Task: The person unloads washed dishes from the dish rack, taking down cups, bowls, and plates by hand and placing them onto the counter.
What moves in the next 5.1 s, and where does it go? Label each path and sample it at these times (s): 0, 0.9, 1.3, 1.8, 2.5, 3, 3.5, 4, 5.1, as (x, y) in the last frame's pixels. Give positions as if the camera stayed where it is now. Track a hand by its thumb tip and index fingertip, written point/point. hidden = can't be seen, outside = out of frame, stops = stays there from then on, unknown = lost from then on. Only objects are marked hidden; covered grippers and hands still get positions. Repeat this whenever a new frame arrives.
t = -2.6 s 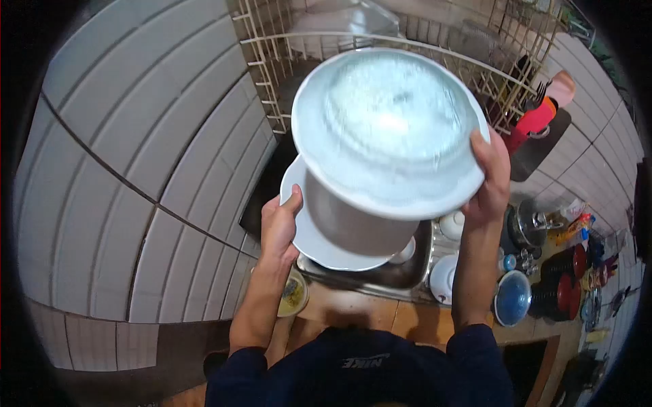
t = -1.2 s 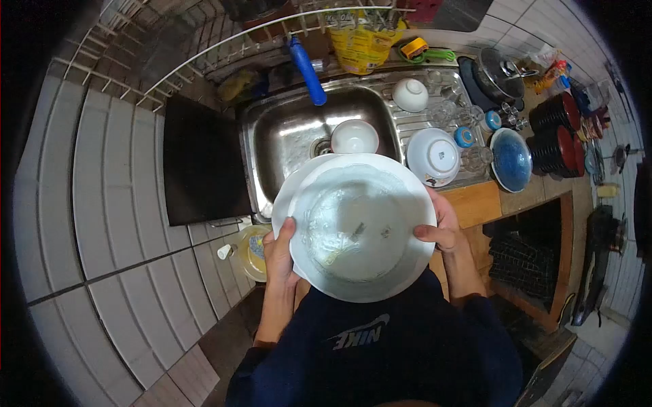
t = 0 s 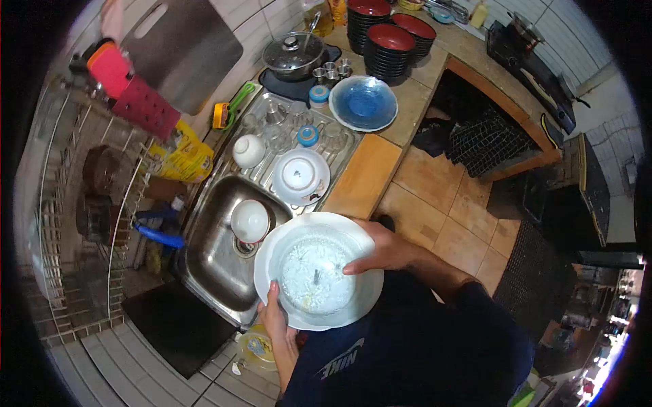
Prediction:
white scalloped deep plate: (304, 268) (459, 137) (458, 80) (451, 52) (445, 50) (446, 48) (450, 43) stops
plain white flat plate: (326, 271) (504, 115) (503, 53) (501, 37) (502, 33) (499, 33) (499, 25) (488, 16) (496, 23)
clear glass plate: (320, 274) (495, 123) (499, 59) (499, 41) (499, 38) (496, 37) (494, 29) (479, 24) (474, 31)
left hand: (270, 282)/(274, 278) (450, 110)/(454, 123) (451, 60)/(456, 68) (444, 35)/(443, 40) (440, 37)/(437, 42) (440, 33)/(436, 41) (452, 31)/(442, 38) (469, 13)/(467, 29) (466, 22)/(468, 28)
right hand: (347, 272)/(329, 227) (517, 128)/(508, 114) (517, 61)/(515, 58) (517, 40)/(515, 43) (514, 37)/(510, 39) (509, 38)/(507, 39) (504, 30)/(504, 31) (489, 30)/(488, 25) (500, 42)/(499, 35)

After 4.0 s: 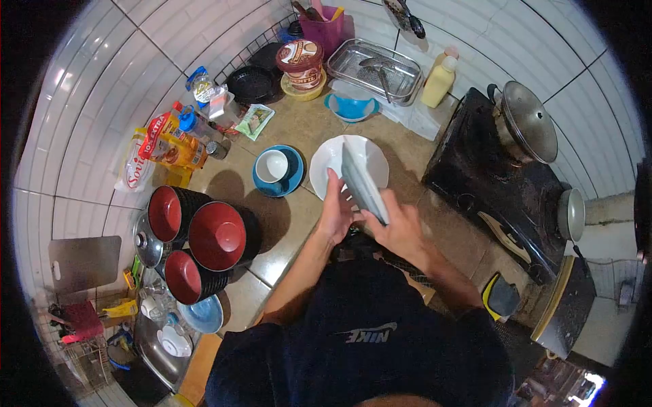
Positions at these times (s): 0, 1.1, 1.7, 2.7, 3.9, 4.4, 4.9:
plain white flat plate: (367, 183) (386, 197) (428, 238) (421, 229) (418, 223) stops
clear glass plate: (358, 185) (350, 195) (347, 180) (348, 172) (349, 172) (349, 173) (326, 264)
left hand: (326, 169)/(351, 177) (317, 195)/(352, 175) (312, 178)/(332, 171) (323, 171)/(327, 172) (332, 172)/(320, 188) (331, 176)/(322, 189) (291, 273)/(294, 279)
right hand: (368, 214)/(376, 193) (394, 236)/(392, 223) (416, 264)/(422, 250) (401, 258)/(405, 244) (397, 251)/(398, 237) (386, 252)/(396, 238) (367, 260)/(364, 245)

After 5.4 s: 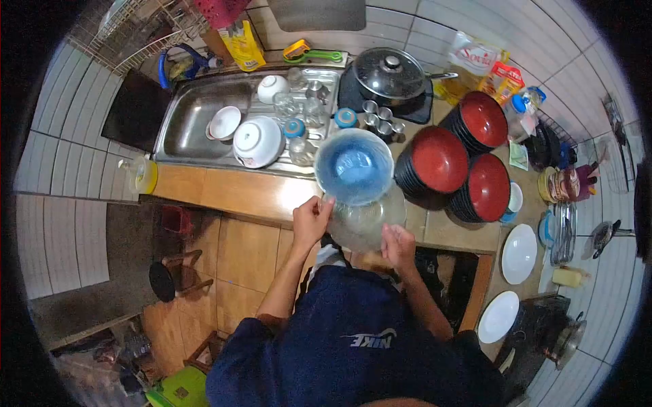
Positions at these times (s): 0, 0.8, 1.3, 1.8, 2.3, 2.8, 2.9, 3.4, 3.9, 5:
clear glass plate: (365, 212) (354, 168) (357, 166) (344, 164) stops
left hand: (334, 200)/(326, 214) (331, 164)/(320, 171) (326, 159)/(312, 170) (302, 159)/(295, 171) (67, 74)/(76, 73) (102, 9)/(110, 13) (105, 7)/(114, 10) (108, 7)/(119, 5) (109, 6)/(120, 5) (113, 4)/(123, 6)
right hand: (385, 229)/(382, 241) (377, 186)/(386, 201) (379, 179)/(385, 196) (361, 213)/(374, 231) (88, 89)/(98, 80) unknown

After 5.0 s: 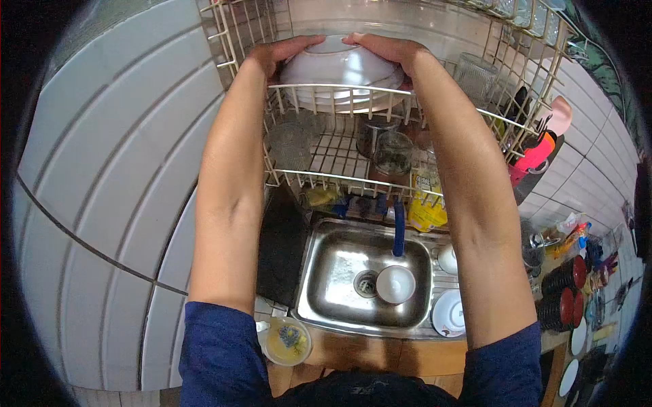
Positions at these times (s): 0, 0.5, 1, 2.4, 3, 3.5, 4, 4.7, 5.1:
stack of white floral plates: (340, 67) (340, 67) (338, 62) (338, 42) (347, 100) (426, 333) (512, 396) (507, 405) outside
left hand: (320, 39)/(308, 56) (325, 39)/(309, 57) (325, 31)/(311, 48) (312, 6)/(311, 28) (312, 40)/(324, 67) (382, 333)/(400, 312) unknown
right hand: (341, 39)/(354, 57) (340, 39)/(360, 53) (336, 34)/(354, 46) (356, 2)/(358, 21) (366, 38)/(377, 61) (453, 363)/(508, 308) (530, 406)/(545, 384) (547, 406)/(562, 386) (548, 394)/(551, 380)

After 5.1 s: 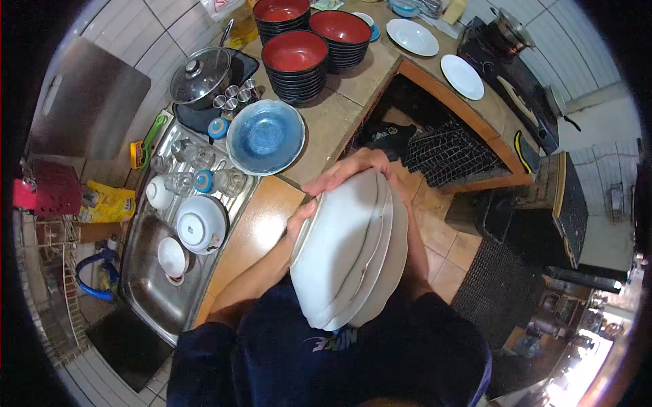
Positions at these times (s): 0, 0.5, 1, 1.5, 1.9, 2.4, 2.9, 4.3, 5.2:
stack of white floral plates: (348, 249) (395, 229) (439, 189) (446, 148) (446, 88) (423, 37) (415, 36) stops
left hand: (310, 192)/(328, 194) (362, 190)/(372, 197) (432, 173)/(419, 164) (449, 146)/(431, 129) (428, 69)/(417, 65) (405, 24)/(394, 21) (397, 27)/(386, 24) (395, 27)/(387, 23) (427, 87)/(411, 78)
right hand: (355, 215)/(326, 194) (430, 168)/(395, 169) (452, 157)/(421, 159) (462, 147)/(455, 137) (466, 89)/(461, 87) (437, 34)/(437, 41) (428, 32)/(431, 33) (424, 32)/(432, 35) (423, 71)/(414, 60)

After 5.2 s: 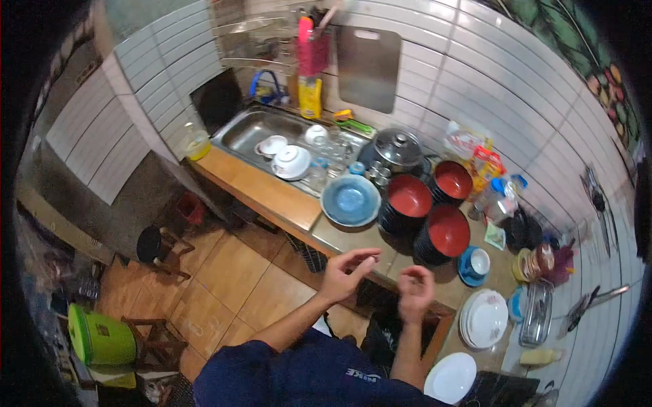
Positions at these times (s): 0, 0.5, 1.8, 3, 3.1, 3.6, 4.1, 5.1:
cream deep plate: hidden (178, 41) (243, 25) (253, 11) (248, 10) (195, 43) (200, 111) (382, 317)
left hand: (374, 264)/(380, 253) (164, 183)/(172, 177) (247, 19)/(244, 24) (235, 5)/(243, 15) (229, 2)/(241, 11) (187, 49)/(198, 47) (221, 117)/(230, 120) (390, 288)/(390, 293)
right hand: (401, 278)/(410, 268) (193, 147)/(196, 140) (250, 21)/(268, 22) outside/(271, 2) outside (199, 43)/(220, 27) (203, 132)/(221, 133) (344, 334)/(352, 326)

